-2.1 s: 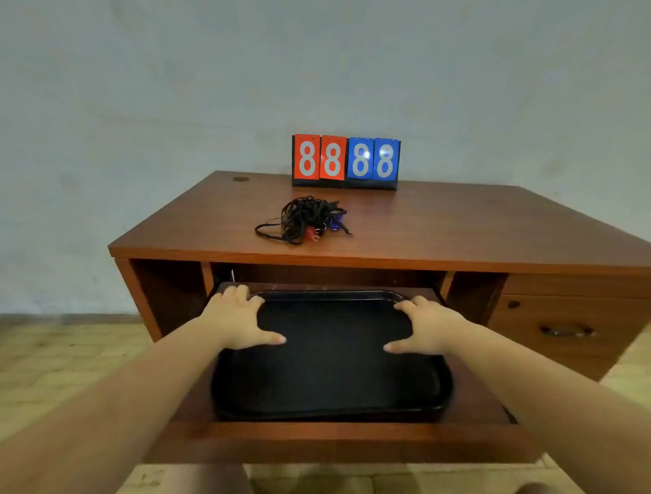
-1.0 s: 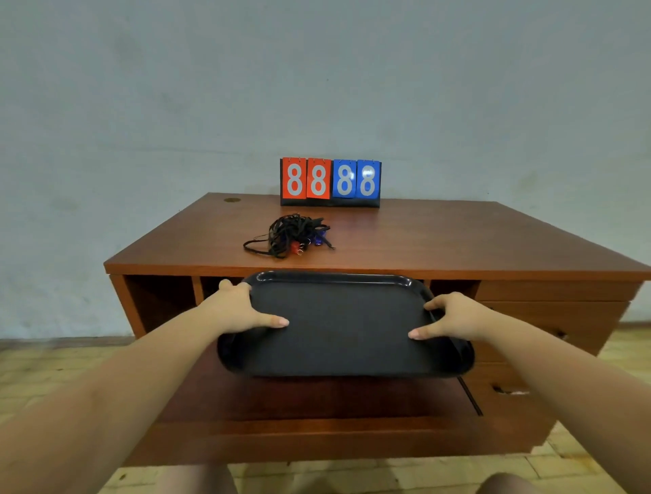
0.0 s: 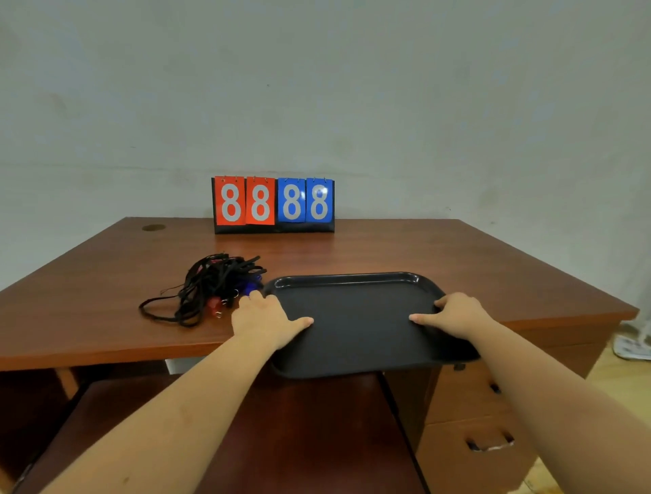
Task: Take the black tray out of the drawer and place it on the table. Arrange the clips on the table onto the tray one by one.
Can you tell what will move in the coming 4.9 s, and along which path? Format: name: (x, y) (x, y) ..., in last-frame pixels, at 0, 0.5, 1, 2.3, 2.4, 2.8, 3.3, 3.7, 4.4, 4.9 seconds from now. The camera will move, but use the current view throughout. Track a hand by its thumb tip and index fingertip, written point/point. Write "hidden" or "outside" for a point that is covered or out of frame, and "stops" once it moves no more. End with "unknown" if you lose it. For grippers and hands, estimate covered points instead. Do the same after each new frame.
black plastic tray: (361, 321) (350, 294) (356, 289) stops
bundle of black ropes: (211, 283) (211, 283) (211, 283) (211, 263) (209, 246) (161, 190) (114, 287) (128, 292) (105, 301) (105, 301)
left hand: (312, 316)/(268, 304) (308, 286)/(269, 281) (270, 262)/(258, 251) (200, 259)/(205, 253) (196, 239)/(201, 234) (142, 172)/(148, 165) (85, 276)/(100, 269) (87, 293)/(96, 267) (203, 293)/(203, 272) (196, 293)/(196, 279)
right hand: (408, 313)/(434, 310) (392, 285)/(414, 283) (325, 288)/(333, 271) (224, 254)/(216, 249) (221, 233)/(214, 229) (174, 175)/(170, 170) (126, 274)/(119, 267) (151, 290)/(152, 263) (215, 303)/(217, 288) (219, 297)/(226, 279)

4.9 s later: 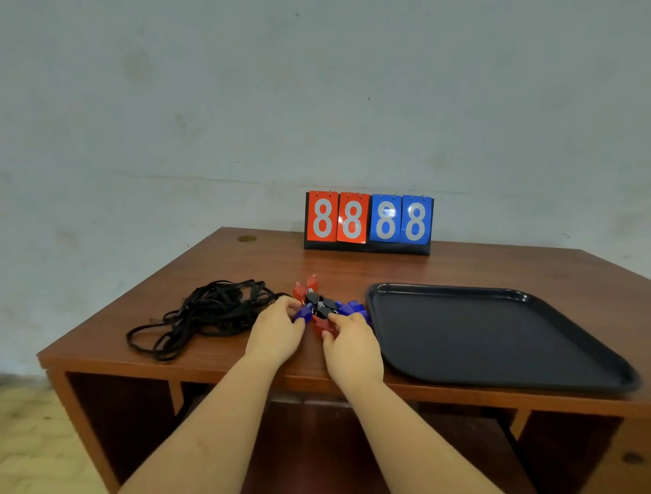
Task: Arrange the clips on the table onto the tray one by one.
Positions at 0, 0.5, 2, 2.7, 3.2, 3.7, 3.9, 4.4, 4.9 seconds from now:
blue whistle: (304, 313) (302, 310) (392, 292) stops
red whistle: (323, 325) (324, 324) (398, 298) stops
black whistle: (329, 305) (329, 305) (329, 305) (329, 305) (329, 305) (329, 305) (329, 305) (330, 307) (353, 294)
blue whistle: (345, 309) (345, 309) (345, 309) (345, 309) (345, 309) (344, 311) (347, 313) (347, 309) (389, 270)
left hand: (300, 315)/(298, 298) (307, 315)/(299, 295) (391, 295)/(382, 285) (394, 291)/(385, 278) (325, 291)/(322, 282) (340, 309)/(337, 303) (331, 306)/(328, 303) (327, 310)/(321, 292) (361, 295)/(357, 277)
right hand: (326, 323)/(331, 303) (327, 323)/(332, 307) (398, 302)/(407, 297) (398, 296)/(402, 286) (379, 286)/(378, 280) (344, 315)/(338, 304) (345, 313)/(343, 298) (342, 313)/(345, 303) (387, 278)/(390, 266)

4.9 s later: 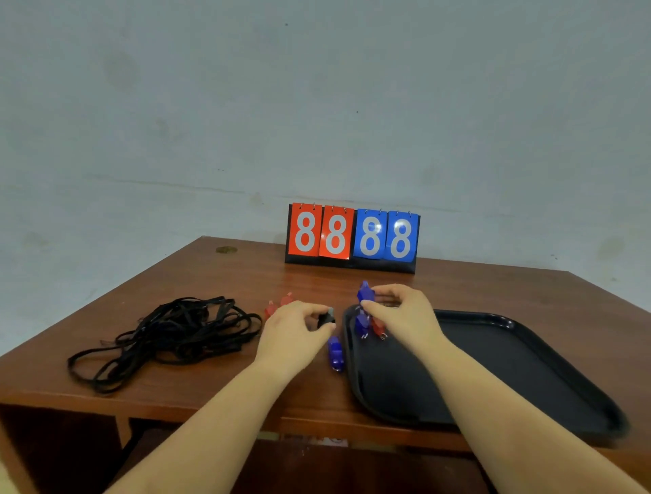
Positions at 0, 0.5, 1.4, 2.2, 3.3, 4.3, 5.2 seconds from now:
black whistle: (327, 319) (402, 314) (398, 324) stops
blue whistle: (365, 294) (425, 320) (415, 327) stops
black whistle: (299, 336) (299, 336) (299, 336) hidden (303, 338) (312, 327) (437, 314)
blue whistle: (336, 352) (336, 352) hidden (334, 343) (334, 340) (333, 322) (460, 308)
left hand: (334, 321)/(331, 300) (412, 310)/(403, 300) (388, 301)/(382, 296) (319, 336)/(315, 313) (311, 336)/(298, 313) (319, 341)/(309, 317) (449, 319)/(432, 303)
right hand: (363, 302)/(367, 289) (422, 326)/(426, 324) (417, 319)/(423, 306) (327, 344)/(338, 333) (327, 345)/(335, 324) (330, 333)/(333, 312) (454, 313)/(458, 302)

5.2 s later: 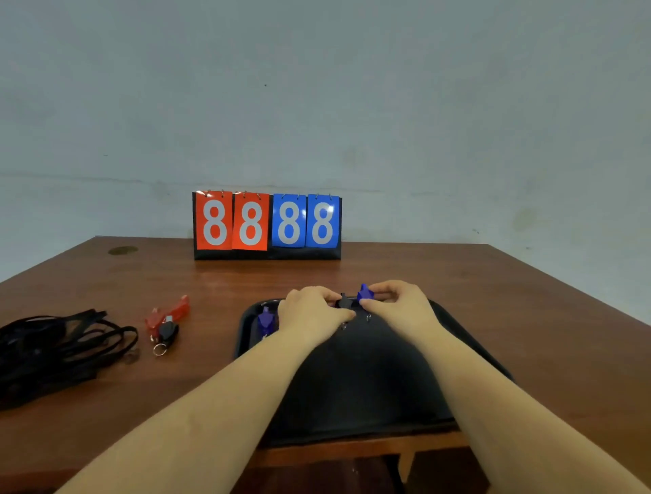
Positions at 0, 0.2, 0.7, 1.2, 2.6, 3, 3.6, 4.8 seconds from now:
black whistle: (345, 304) (352, 312) (346, 314) (346, 321) (339, 320) stops
blue whistle: (365, 294) (368, 308) (362, 311) (356, 316) stops
red whistle: (156, 321) (156, 321) (156, 321) (156, 321) (158, 330) (156, 323) (159, 309) (387, 302)
black whistle: (168, 330) (168, 330) (168, 330) (168, 330) (166, 330) (172, 319) (183, 293) (409, 295)
left hand: (354, 308)/(340, 292) (359, 311)/(343, 298) (355, 316)/(334, 300) (339, 300)/(335, 288) (144, 316)/(158, 307) (165, 324)/(156, 310) (166, 311)/(164, 289) (396, 305)/(382, 298)
right hand: (360, 300)/(367, 288) (364, 311)/(370, 298) (357, 315)/(364, 299) (354, 315)/(364, 298) (158, 337)/(169, 319) (165, 326)/(176, 309) (175, 303)/(188, 280) (407, 301)/(411, 290)

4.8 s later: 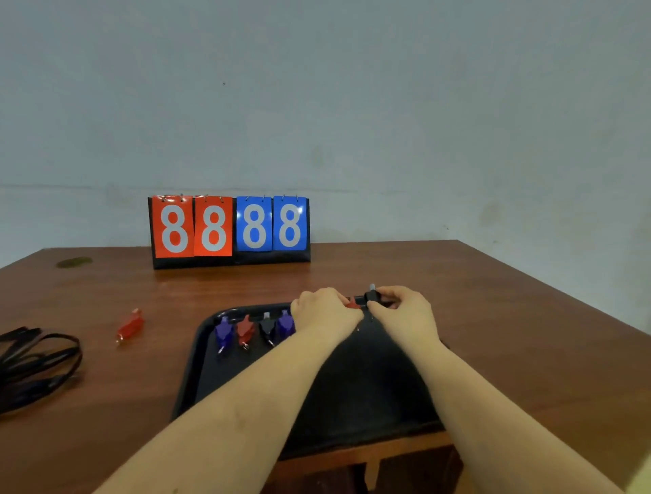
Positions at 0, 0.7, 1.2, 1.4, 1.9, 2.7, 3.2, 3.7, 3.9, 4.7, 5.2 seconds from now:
red whistle: (352, 305) (344, 322) stops
black whistle: (373, 296) (361, 319) stops
red whistle: (130, 327) (130, 327) (130, 327) (130, 325) (131, 322) (134, 339) (205, 296) (371, 298) (386, 297) (386, 317) (382, 319)
left hand: (361, 306)/(347, 300) (330, 310)/(319, 298) (211, 319)/(207, 305) (145, 319)/(142, 305) (119, 327)/(123, 312) (122, 329)/(131, 314) (196, 293)/(195, 273) (369, 301)/(364, 282) (384, 295)/(382, 284) (365, 294)/(365, 287) (140, 358)/(159, 341)
right hand: (371, 302)/(376, 290) (360, 318)/(367, 304) (269, 311)/(271, 293) (182, 317)/(186, 301) (125, 325)/(148, 305) (114, 345)/(121, 331) (195, 308)/(199, 282) (375, 309)/(378, 299) (387, 304)/(394, 298) (386, 310)/(391, 302) (157, 372)/(160, 355)

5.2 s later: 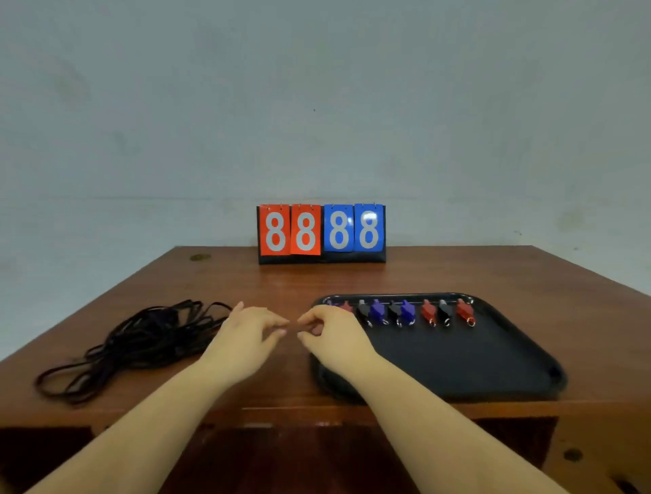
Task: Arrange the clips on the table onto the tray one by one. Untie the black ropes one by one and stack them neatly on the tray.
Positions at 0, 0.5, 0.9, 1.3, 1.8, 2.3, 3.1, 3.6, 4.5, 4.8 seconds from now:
bundle of black ropes: (142, 341) (173, 335) (181, 331) (174, 329) (156, 336) stops
single black rope: hidden hidden (230, 344) (224, 363) (238, 334) (287, 346) (274, 326) (285, 438) (290, 465) (298, 491)
left hand: (285, 322)/(293, 312) (195, 348)/(202, 332) (201, 341)/(210, 326) (203, 343)/(217, 332) (260, 343)/(263, 304) (259, 331)/(259, 354) (218, 328)/(219, 346) (272, 428)/(272, 414) (266, 464)/(279, 469) outside/(304, 492)
right hand: (299, 332)/(297, 322) (212, 345)/(221, 339) (253, 317)/(255, 319) (226, 369)/(235, 356) (249, 325)/(244, 323) (307, 327)/(304, 303) (361, 304)/(358, 331) (309, 430)/(286, 459) (315, 468)/outside (311, 474)/outside

